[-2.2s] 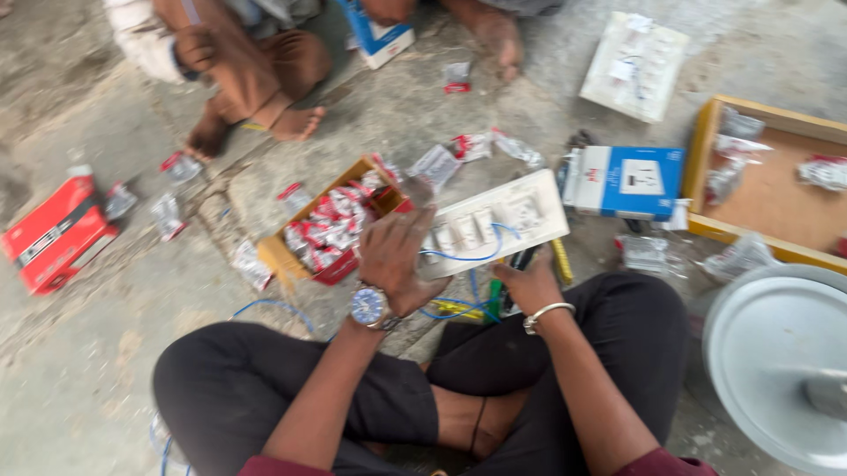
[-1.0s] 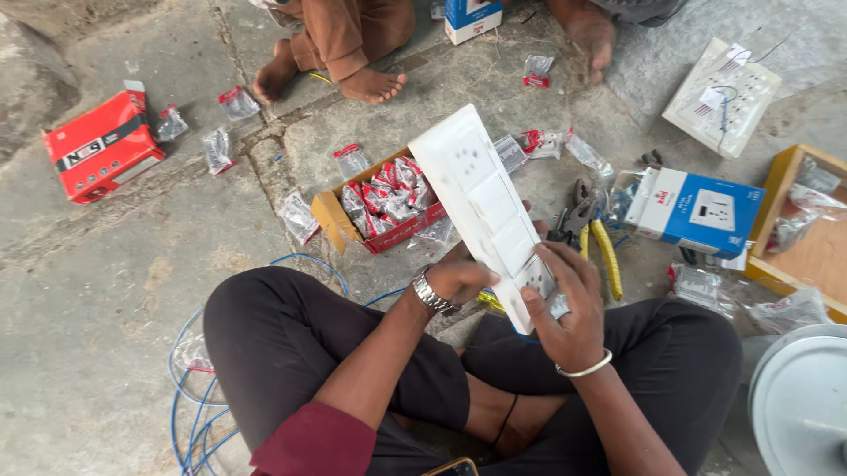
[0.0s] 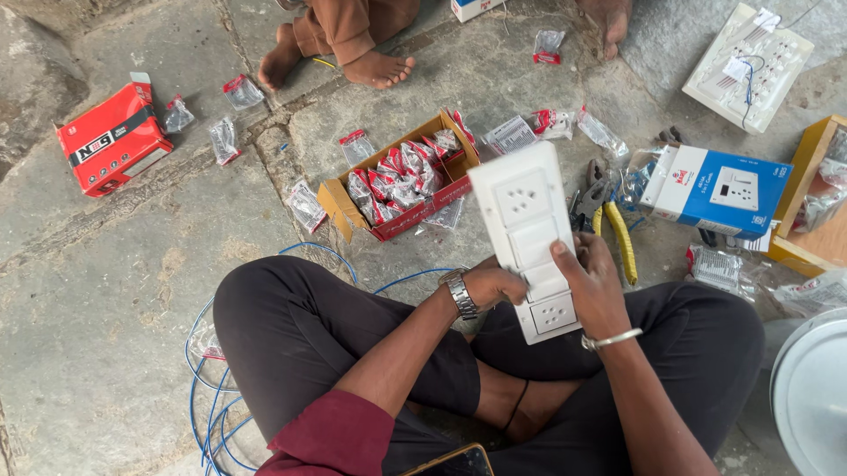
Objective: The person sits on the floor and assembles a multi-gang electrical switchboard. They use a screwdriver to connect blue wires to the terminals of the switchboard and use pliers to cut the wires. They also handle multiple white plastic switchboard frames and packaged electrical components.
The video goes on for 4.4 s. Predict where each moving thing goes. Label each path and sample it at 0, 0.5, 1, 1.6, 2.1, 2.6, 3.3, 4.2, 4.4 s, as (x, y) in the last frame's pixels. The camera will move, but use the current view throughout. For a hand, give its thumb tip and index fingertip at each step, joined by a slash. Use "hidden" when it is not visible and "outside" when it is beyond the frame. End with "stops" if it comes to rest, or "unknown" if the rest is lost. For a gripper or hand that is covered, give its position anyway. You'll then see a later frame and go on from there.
assembled white switchboard with blue wire: (532, 243) (529, 241) (496, 221) (518, 207) (613, 197) (627, 218) outside (838, 13) outside
left hand: (518, 294)/(548, 261) (487, 214)/(534, 219) (444, 196)/(523, 190) (550, 252)/(552, 217) (576, 281)/(541, 189) (587, 295)/(563, 207) (547, 272)/(547, 246) (531, 250)/(530, 234) (529, 249)/(527, 235)
right hand: (557, 244)/(565, 239) (561, 243)/(559, 234) (562, 245)/(567, 223) (543, 289)/(570, 221) (590, 289)/(579, 244) (594, 270)/(582, 219) (823, 164)/(813, 143) (790, 61)/(832, 66) (815, 132)/outside

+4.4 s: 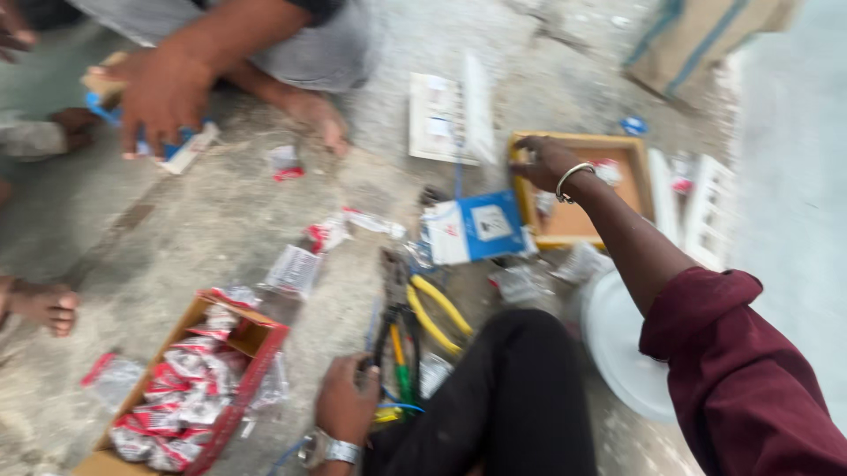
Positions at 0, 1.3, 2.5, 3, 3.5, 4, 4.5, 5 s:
white four-opening switchboard frame: (705, 212) (687, 189) (334, 373) (339, 379) (345, 386) (359, 404) (349, 430) (349, 430)
white four-opening switchboard frame: (662, 196) (662, 196) (662, 196) (689, 205) (719, 132) (412, 305) (366, 336) (361, 407)
white four-opening switchboard frame: (667, 196) (667, 196) (667, 196) (696, 207) (729, 130) (416, 289) (383, 299) (373, 273)
left hand: (380, 370)/(371, 356) (388, 382)/(370, 355) (268, 381)/(261, 379) unknown
right hand: (515, 169)/(523, 145) (717, 204)/(725, 198) (664, 201)/(677, 191) (667, 237)/(689, 235) (775, 178)/(735, 177) (489, 300)/(469, 292) (443, 321)/(426, 315) (428, 317)/(416, 299)

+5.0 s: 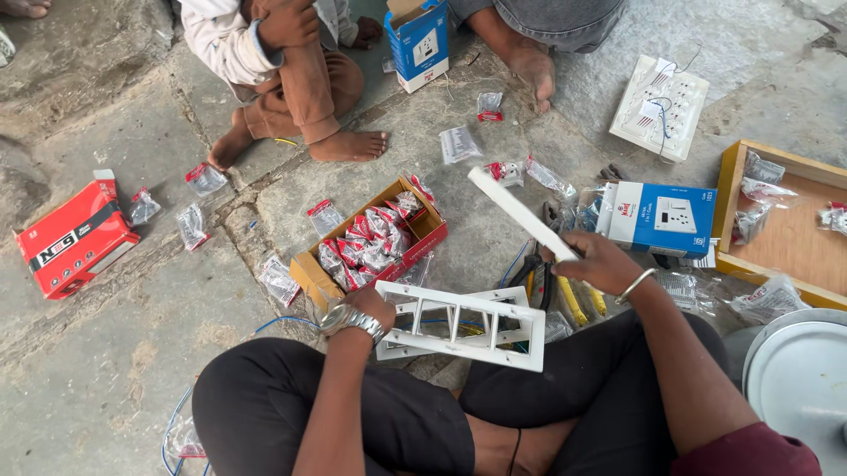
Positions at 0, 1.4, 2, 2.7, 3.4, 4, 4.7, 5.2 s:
white four-opening switchboard frame: (461, 325) (444, 323) (449, 317) (439, 303) (452, 332) (478, 311) (494, 293) (510, 294)
white four-opening switchboard frame: (523, 216) (490, 251) (460, 246) stops
clear plastic component packet: (749, 222) (749, 222) (749, 222) (749, 222) (749, 222) (749, 222) (766, 233) hidden
left hand: (388, 303)/(375, 304) (444, 346)/(446, 286) (453, 351)/(454, 284) (449, 334)/(445, 264) (442, 353)/(453, 291) (465, 366)/(466, 275) (465, 350)/(461, 264) (447, 301)/(459, 281)
right hand: (558, 271)/(551, 254) (532, 276)/(513, 261) (478, 276)/(468, 259) (523, 258)/(529, 237) (525, 277)/(532, 266) (644, 239)/(656, 214) (751, 235)/(771, 199) (822, 234)/(838, 217)

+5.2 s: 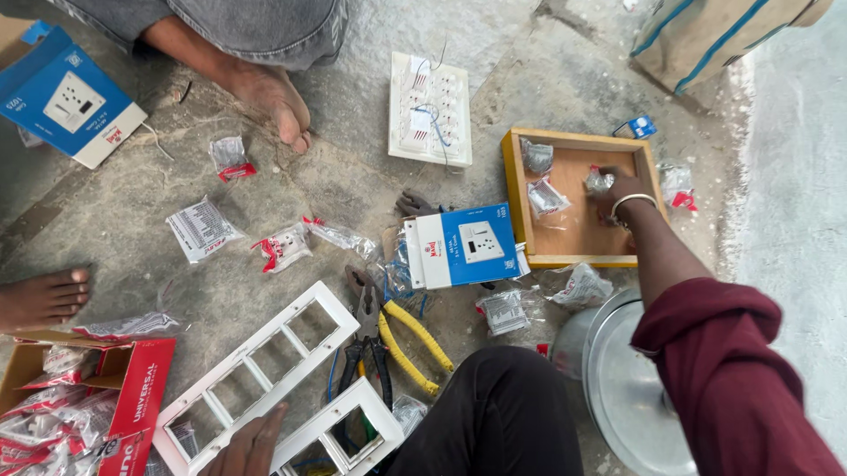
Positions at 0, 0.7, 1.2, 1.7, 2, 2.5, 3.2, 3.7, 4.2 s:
red and clear component packet: (601, 181) (560, 141) (520, 202) (454, 302) outside outside outside outside hidden
grey printed component packet: (536, 156) (536, 156) (544, 153) (439, 307) outside hidden hidden hidden hidden
component packet with printed text: (503, 312) (503, 312) (503, 312) (503, 312) (503, 312) (503, 312) (503, 312) (490, 316) (319, 472)
crumpled clear plastic bag: (582, 287) (582, 287) (582, 287) (582, 287) (582, 287) (582, 287) (562, 289) stops
left hand: (269, 444)/(277, 410) (277, 428)/(278, 392) outside/(286, 401) outside/(289, 396) outside/(370, 435) outside outside outside/(342, 465) outside/(308, 420)
right hand: (596, 200)/(602, 179) (527, 162)/(557, 144) (524, 156)/(564, 157) (467, 340)/(453, 297) outside (631, 248)/(647, 244) (567, 266)/(556, 257) (477, 330)/(503, 298) outside/(337, 429)

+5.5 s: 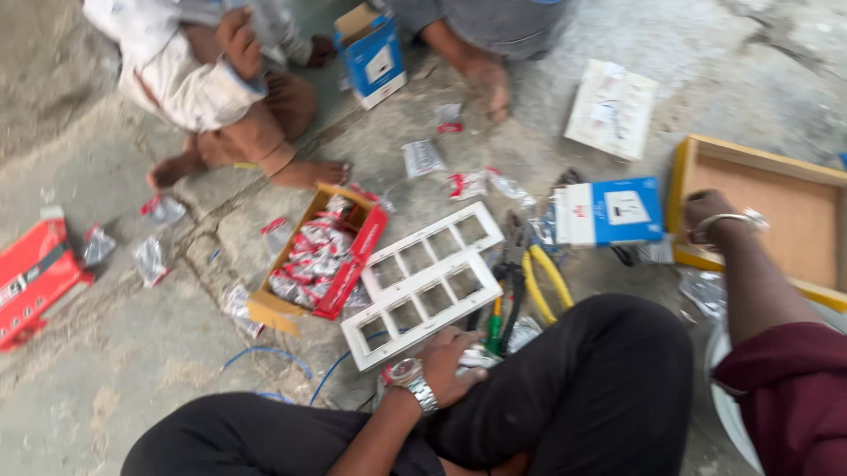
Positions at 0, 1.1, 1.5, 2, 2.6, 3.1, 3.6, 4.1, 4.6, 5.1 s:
white four-opening switchboard frame: (422, 309) (422, 309) (422, 309) (422, 309) (422, 310) (282, 416) outside outside outside outside
component packet with printed text: (474, 360) (454, 340) (420, 318) (378, 328) (381, 334) (191, 471) outside outside outside outside
red and white socket packet: (467, 184) (472, 165) (492, 272) (461, 280) (458, 277) (374, 365) (321, 461) outside outside outside
white switch in clear packet: hidden hidden hidden (433, 382) (433, 382) (433, 382) (433, 382) (438, 380) (443, 378) (367, 438)
left hand: (482, 381)/(483, 338) (464, 342)/(462, 323) (431, 313)/(420, 304) (379, 337)/(364, 323) (385, 327)/(347, 337) (202, 444)/(132, 430) outside outside outside outside
right hand: (687, 209)/(684, 220) (478, 183)/(472, 166) (494, 252)/(506, 239) (459, 274)/(476, 253) (458, 270)/(478, 254) (393, 367)/(409, 324) (340, 460)/(362, 407) (385, 435)/(389, 388) (449, 384)/(437, 353) (383, 443)/(367, 377)

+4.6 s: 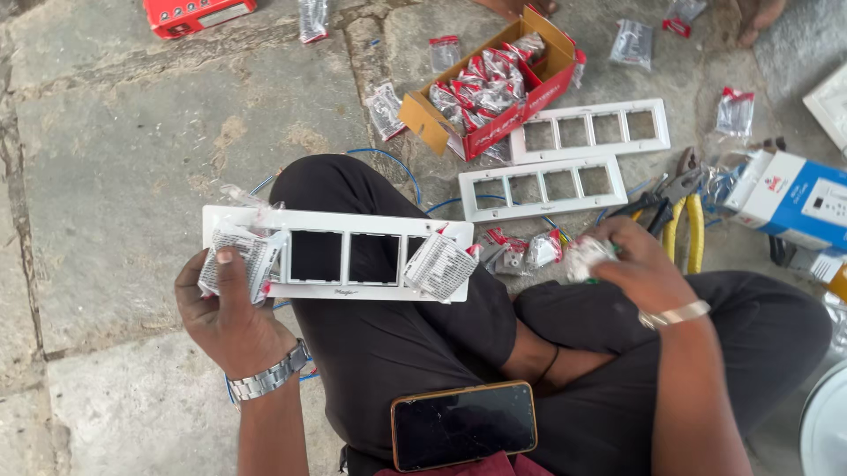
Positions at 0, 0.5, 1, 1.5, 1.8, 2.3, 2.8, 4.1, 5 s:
white four-opening switchboard frame: (337, 254) (343, 246) (360, 238) (361, 239) (359, 241) (355, 242) (347, 243) (319, 249) (549, 137)
component packet with printed text: (242, 260) (239, 255) (261, 246) (257, 255) (262, 250) (253, 255) (247, 258) (225, 267) (469, 103)
red and white socket packet: (441, 266) (438, 253) (451, 248) (466, 243) (436, 262) (438, 244) (439, 245) (424, 244) (645, 162)
white switch in clear packet: (586, 258) (566, 254) (312, 253) (315, 254) (330, 245) (322, 246) (315, 248) (298, 254) (538, 125)
left hand: (224, 257)/(209, 253) (223, 249)/(206, 245) (244, 243)/(236, 237) (267, 244)/(232, 247) (318, 244)/(217, 245) (310, 251)/(196, 250) (304, 251)/(207, 251) (274, 259)/(173, 266) (518, 122)/(439, 87)
right hand: (586, 266)/(586, 234) (581, 266)/(574, 205) (297, 247)/(339, 221) (300, 241)/(330, 224) (337, 201)/(347, 184) (568, 220)/(579, 207) (557, 255)/(569, 238) (547, 259)/(568, 216) (656, 148)/(662, 125)

